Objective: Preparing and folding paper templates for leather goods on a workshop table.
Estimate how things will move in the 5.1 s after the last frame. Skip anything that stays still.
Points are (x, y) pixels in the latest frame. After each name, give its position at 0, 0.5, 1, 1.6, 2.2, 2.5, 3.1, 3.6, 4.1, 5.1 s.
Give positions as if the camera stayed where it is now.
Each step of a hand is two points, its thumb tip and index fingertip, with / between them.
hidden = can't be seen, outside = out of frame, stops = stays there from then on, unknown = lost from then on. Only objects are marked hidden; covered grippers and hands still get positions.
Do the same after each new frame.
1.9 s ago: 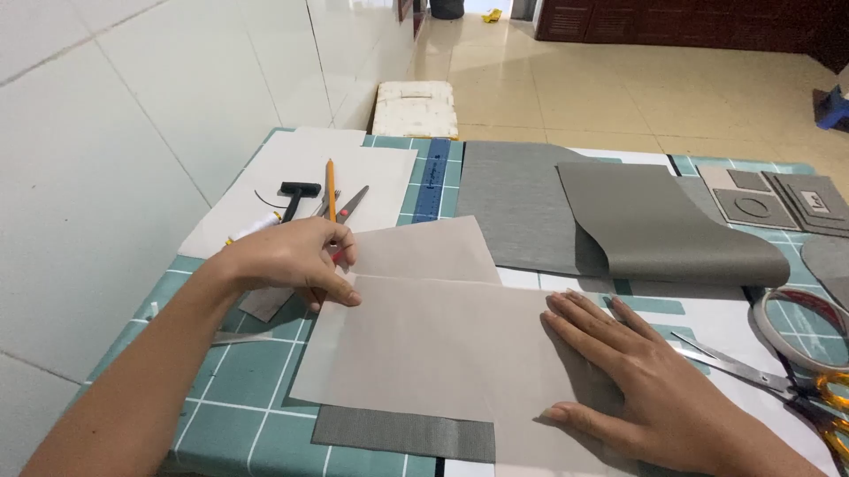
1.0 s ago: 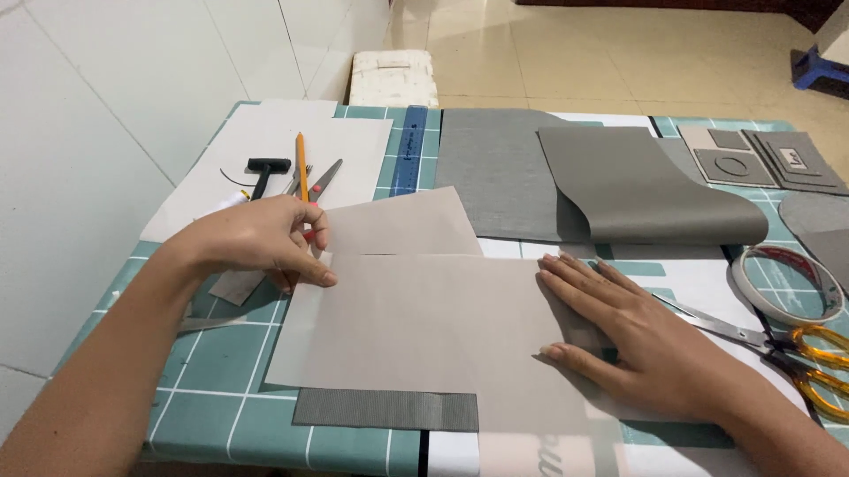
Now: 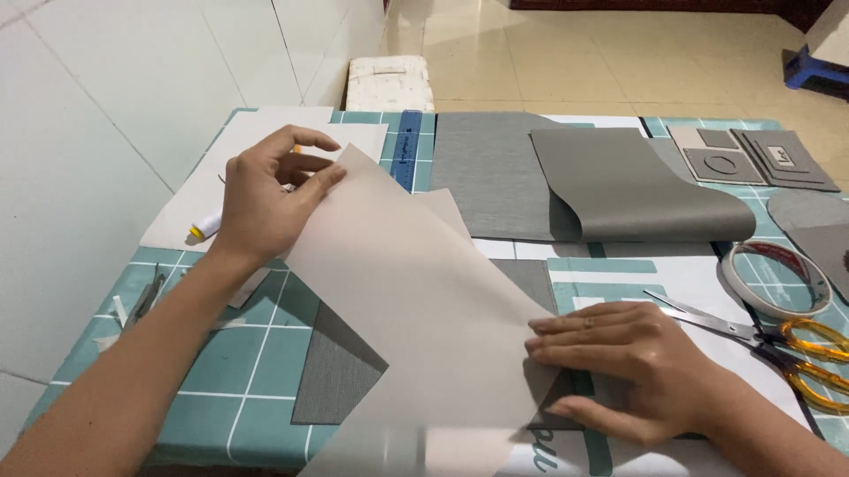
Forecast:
L-shaped beige sheet: (431, 325) (468, 343) (462, 341) (466, 336) (458, 338) (461, 324) stops
left hand: (343, 171)/(335, 152) (436, 188)/(442, 177) (503, 181)/(511, 160) (503, 187)/(508, 150) (383, 313)/(377, 308) (364, 289)/(353, 278) (347, 329)/(341, 298) (423, 337)/(414, 288) (416, 340)/(404, 303) (412, 317)/(426, 290)
right hand: (554, 407)/(530, 360) (567, 325)/(536, 279) (547, 375)/(516, 330) (539, 375)/(516, 323) (538, 371)/(518, 318) (543, 349)/(521, 298) (548, 347)/(515, 304) (547, 351)/(571, 219) (545, 352)/(563, 224) (551, 324)/(553, 237)

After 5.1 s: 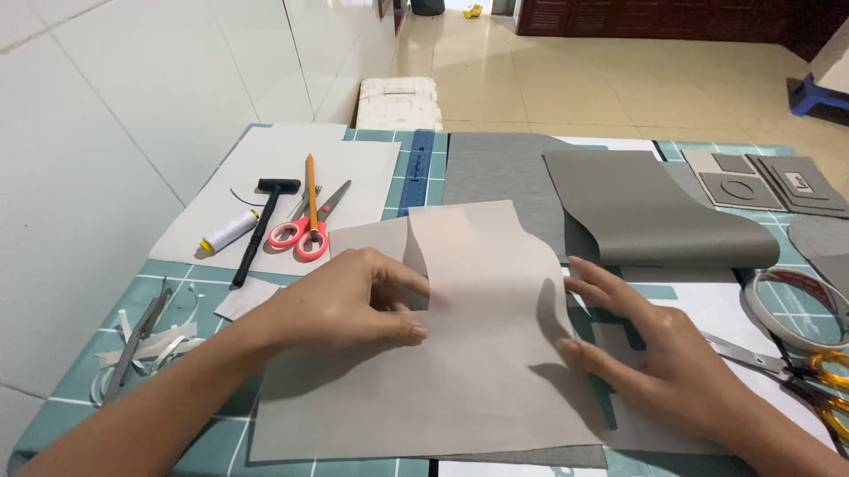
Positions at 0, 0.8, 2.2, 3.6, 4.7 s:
L-shaped beige sheet: (471, 347) (495, 367) (672, 209) (530, 187) (530, 187)
large gray rectangular sheet: (537, 456) (537, 456) (537, 456) (537, 456) (453, 369)
small gray sheet with beige back: (378, 237) (378, 237) (422, 249) (451, 370) (577, 223)
left hand: (424, 338)/(438, 309) (414, 369)/(445, 330) (403, 276)/(384, 231) (442, 342)/(440, 314) (370, 329)/(354, 289)
right hand: (568, 348)/(569, 258) (610, 303)/(619, 226) (712, 222)/(796, 186) (508, 364)/(482, 314) (637, 207)/(641, 216)

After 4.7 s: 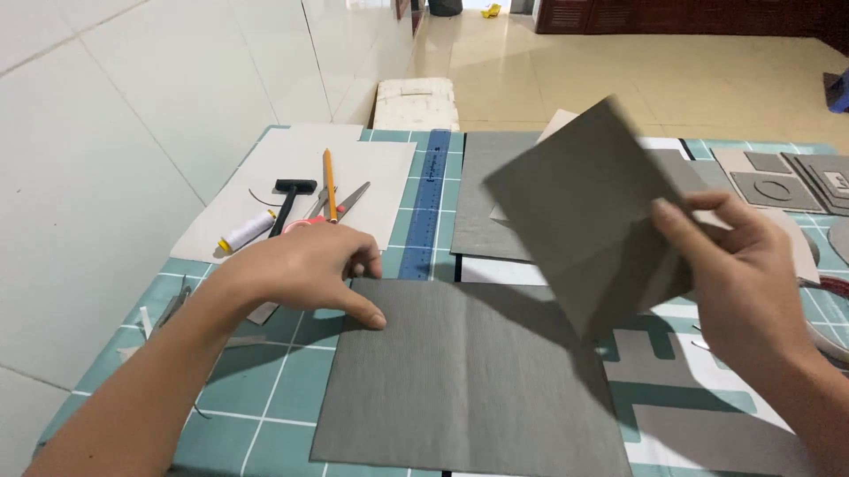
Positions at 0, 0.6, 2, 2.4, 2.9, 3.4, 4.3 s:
large gray rectangular sheet: (467, 371) (458, 353) (505, 358) (487, 368) (483, 353) (513, 353) (513, 329)
small gray sheet with beige back: (597, 223) (610, 202) (635, 209) (637, 201) (581, 245) (611, 253) (611, 253)
left hand: (383, 328)/(368, 288) (415, 222)/(450, 231) (483, 336)/(492, 248) (462, 303)/(479, 260) (442, 274)/(451, 241) (451, 271)/(455, 205) (452, 247)/(472, 255)
right hand: (662, 206)/(666, 216) (683, 210)/(703, 195) (696, 207)/(702, 163) (706, 203)/(731, 153) (641, 233)/(638, 186) (588, 339)/(524, 286) (556, 289)/(541, 321)

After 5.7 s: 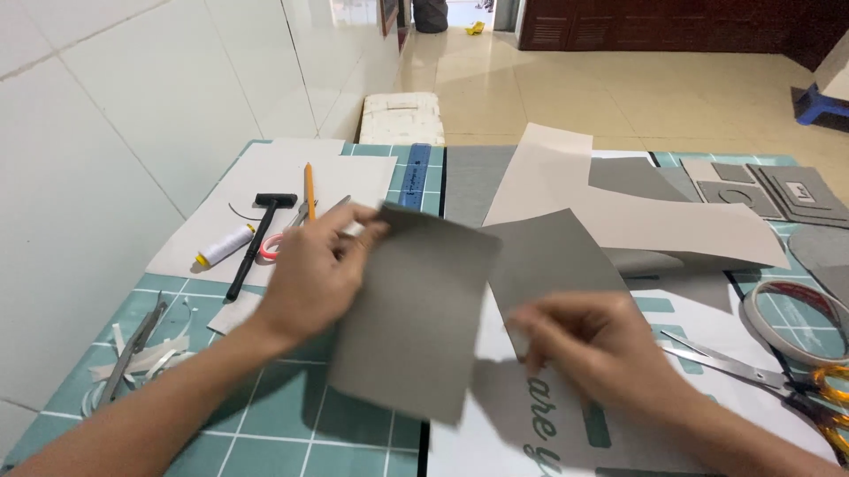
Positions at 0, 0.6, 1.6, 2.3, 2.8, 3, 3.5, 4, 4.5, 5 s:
large gray rectangular sheet: (414, 313) (357, 285) (359, 262) stops
small gray sheet with beige back: (557, 265) (535, 291) (472, 317) (487, 325) (483, 327) (482, 331) (482, 333) (478, 368) (473, 374) (474, 374)
left hand: (381, 230)/(382, 234) (335, 215)/(329, 227) (471, 340)/(489, 255) (462, 290)/(493, 294) (465, 295)/(484, 302) (464, 296)/(484, 300) (464, 295)/(487, 299) (461, 287)/(463, 310) (457, 287)/(448, 323) (450, 272)/(442, 300)
right hand: (518, 322)/(510, 350) (577, 287)/(592, 259) (550, 308)/(546, 256) (518, 313)/(520, 348) (515, 323)/(501, 339) (517, 324)/(498, 336) (516, 324)/(506, 352) (510, 351)/(519, 384) (506, 353)/(512, 390) (503, 354)/(514, 392)

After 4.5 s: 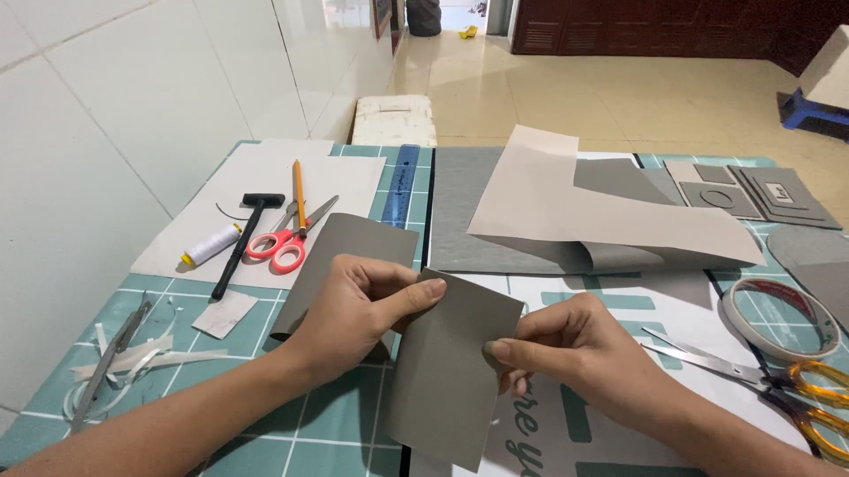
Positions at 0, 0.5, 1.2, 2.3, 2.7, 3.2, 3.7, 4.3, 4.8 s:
small gray sheet with beige back: (451, 367) (452, 366) (453, 363) (458, 329) (456, 327) (466, 310) (466, 318) (439, 282) (440, 297)
left hand: (441, 284)/(432, 319) (434, 270)/(427, 297) (436, 269)/(433, 290) (422, 277)/(427, 282) (427, 271)/(428, 284) (430, 280)/(398, 305) (430, 285)/(414, 306) (382, 312)/(411, 338) (411, 263)/(424, 269)
right hand: (489, 350)/(495, 386) (486, 350)/(496, 388) (490, 344)/(501, 381) (494, 329)/(487, 360) (497, 324)/(497, 360) (500, 310)/(512, 343) (501, 317)/(502, 344) (520, 291)/(496, 282) (520, 297)/(503, 285)

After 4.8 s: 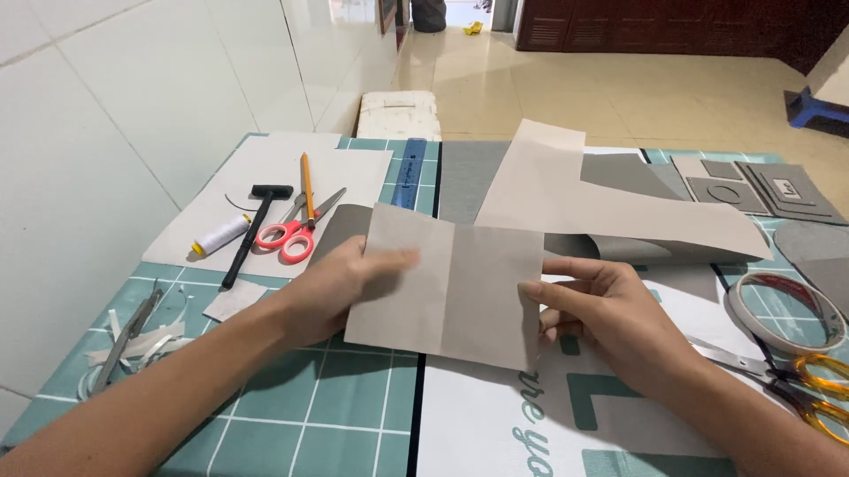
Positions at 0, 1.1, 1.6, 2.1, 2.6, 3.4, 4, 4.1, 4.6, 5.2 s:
small gray sheet with beige back: (448, 289) (475, 352) (474, 371) (471, 384) (468, 384) (486, 393) (482, 379) (482, 378) (469, 374) (464, 372)
left hand: (420, 254)/(432, 261) (456, 309)/(493, 312) (463, 348)/(458, 348) (467, 334)/(463, 343) (465, 353)/(471, 326) (471, 450)/(485, 396) (473, 433)/(499, 406) (472, 424)/(496, 408) (438, 412)/(483, 403) (432, 418)/(473, 403)
right hand: (527, 290)/(511, 278) (503, 299)/(499, 291) (513, 289)/(478, 294) (485, 309)/(477, 334) (502, 337)/(476, 303) (519, 380)/(464, 354) (525, 386)/(468, 349) (528, 385)/(471, 348) (527, 385)/(471, 383) (527, 384)/(474, 388)

